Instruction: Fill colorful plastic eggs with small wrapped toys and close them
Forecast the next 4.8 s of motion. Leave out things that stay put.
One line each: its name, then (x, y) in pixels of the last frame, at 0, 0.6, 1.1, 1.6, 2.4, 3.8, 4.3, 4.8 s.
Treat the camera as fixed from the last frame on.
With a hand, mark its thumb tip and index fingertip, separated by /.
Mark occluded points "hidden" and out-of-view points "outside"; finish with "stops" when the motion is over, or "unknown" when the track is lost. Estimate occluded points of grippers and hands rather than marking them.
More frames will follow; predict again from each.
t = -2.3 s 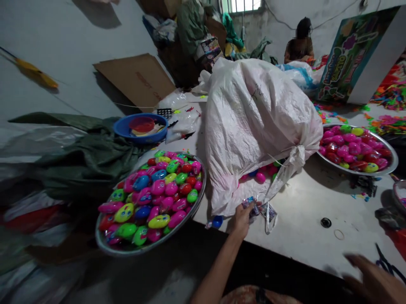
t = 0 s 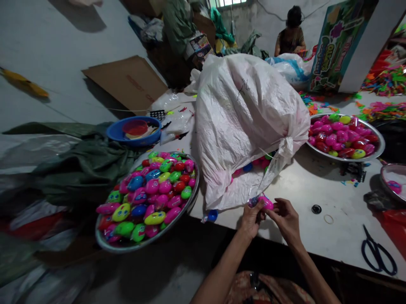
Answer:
bunch of printed plastic wrappers: (254, 202) (263, 206) (237, 198) (231, 198) (245, 200) (257, 202) (257, 211) (234, 198)
pink plastic egg: (266, 203) (275, 208) hidden hidden hidden hidden hidden hidden
blue plastic egg: (248, 167) (248, 167) (248, 167) (251, 184) (267, 199) (266, 202) (338, 258) hidden
left hand: (265, 201)/(263, 203) (277, 210)/(276, 214) (243, 194)/(244, 196) (240, 199)/(238, 195) (250, 194)/(250, 206) (269, 203)/(266, 207) (261, 198)/(263, 199) (244, 197)/(242, 200)
right hand: (268, 210)/(274, 202) (278, 216)/(281, 206) (285, 200)/(284, 195) (248, 185)/(251, 181) (265, 201)/(271, 196) (271, 212)/(274, 205) (339, 264)/(339, 249) (260, 163)/(256, 164)

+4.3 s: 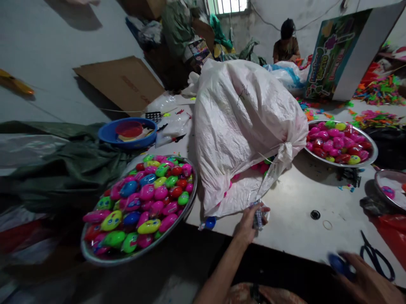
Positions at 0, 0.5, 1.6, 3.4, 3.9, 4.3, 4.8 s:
bunch of printed plastic wrappers: (258, 217) (234, 204) (245, 209) (242, 202) (235, 206) (241, 205) (249, 205)
green plastic egg: hidden hidden (263, 176) (263, 176) (261, 175) (261, 202) (262, 206)
left hand: (262, 204)/(264, 205) (245, 203)/(242, 206) (256, 209)/(254, 210) (249, 198)/(250, 199) (243, 200)/(243, 210) (244, 196)/(246, 207) (259, 202)/(260, 204)
right hand: (341, 272)/(340, 256) (259, 168)/(256, 169) (262, 203)/(261, 200) unknown

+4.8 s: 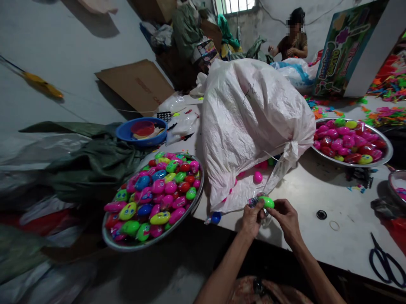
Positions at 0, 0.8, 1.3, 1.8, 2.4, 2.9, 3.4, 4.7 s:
bunch of printed plastic wrappers: (253, 202) (280, 214) (274, 208) (243, 203) (239, 201) (246, 205) (246, 206) (259, 206)
green plastic egg: (266, 203) (295, 220) hidden hidden hidden hidden hidden hidden
pink plastic egg: (258, 177) (258, 177) (258, 177) (258, 177) (257, 204) (267, 204) (265, 205) (269, 207)
left hand: (264, 199)/(265, 201) (296, 226)/(291, 227) (278, 201)/(279, 198) (252, 201)/(248, 200) (248, 198)/(248, 196) (255, 202)/(253, 206) (251, 198)/(250, 207) (268, 205)/(270, 202)
right hand: (270, 209)/(274, 205) (295, 233)/(294, 214) unknown

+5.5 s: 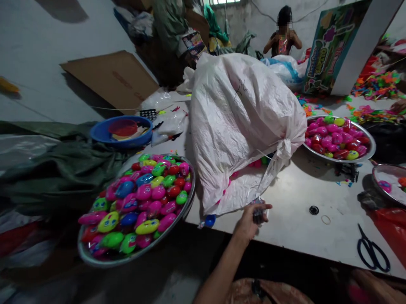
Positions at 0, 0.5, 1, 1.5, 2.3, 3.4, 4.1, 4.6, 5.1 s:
bunch of printed plastic wrappers: (259, 215) (231, 203) (242, 204) (245, 204) (252, 204) (249, 206) (268, 203) (262, 212) (231, 199)
pink plastic egg: hidden hidden (260, 201) (268, 202) (265, 205) (270, 200) (281, 211) hidden hidden
left hand: (264, 204)/(266, 203) (241, 202)/(238, 202) (254, 205)/(250, 204) (253, 199)/(251, 209) (263, 201)/(262, 204) (259, 206)/(258, 205) (280, 205)/(276, 210) (267, 200)/(268, 200) (242, 197)/(238, 199)

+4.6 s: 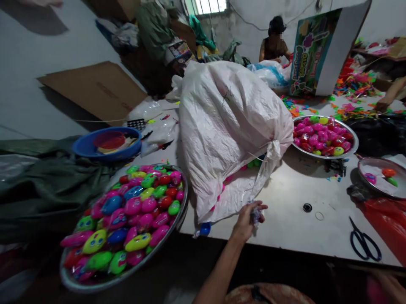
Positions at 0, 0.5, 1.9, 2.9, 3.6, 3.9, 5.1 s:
bunch of printed plastic wrappers: (256, 215) (225, 206) (238, 209) (251, 210) (235, 209) (220, 208) (234, 208)
green plastic egg: (256, 163) hidden (254, 209) (262, 208) hidden hidden hidden
left hand: (260, 203)/(262, 203) (235, 203)/(232, 205) (244, 203)/(246, 213) (264, 209)/(262, 210) (241, 205)/(244, 208) (231, 205)/(228, 209) (240, 201)/(241, 211)

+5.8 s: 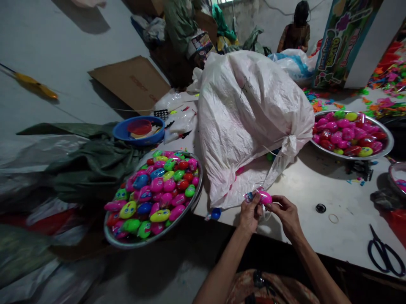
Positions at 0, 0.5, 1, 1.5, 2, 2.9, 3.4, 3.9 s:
bunch of printed plastic wrappers: (250, 197) (261, 201) (241, 197) (230, 198) (245, 201) (255, 201) (267, 201) (277, 211)
pink plastic egg: (264, 198) (272, 201) hidden hidden hidden hidden hidden hidden
pink plastic egg: hidden hidden hidden (244, 172) (266, 195) (269, 200) (274, 201) (369, 281)
left hand: (261, 196)/(260, 198) (274, 204)/(270, 206) (246, 193)/(248, 195) (238, 197)/(235, 198) (254, 196)/(251, 202) (262, 197)/(264, 200) (273, 203)/(272, 203) (284, 205)/(283, 204)
right hand: (269, 205)/(271, 200) (272, 207)/(275, 195) (325, 241)/(321, 230) (241, 176)/(244, 172) (267, 193)/(268, 191) (271, 205)/(273, 198) (276, 212)/(278, 205) (370, 292)/(368, 276)

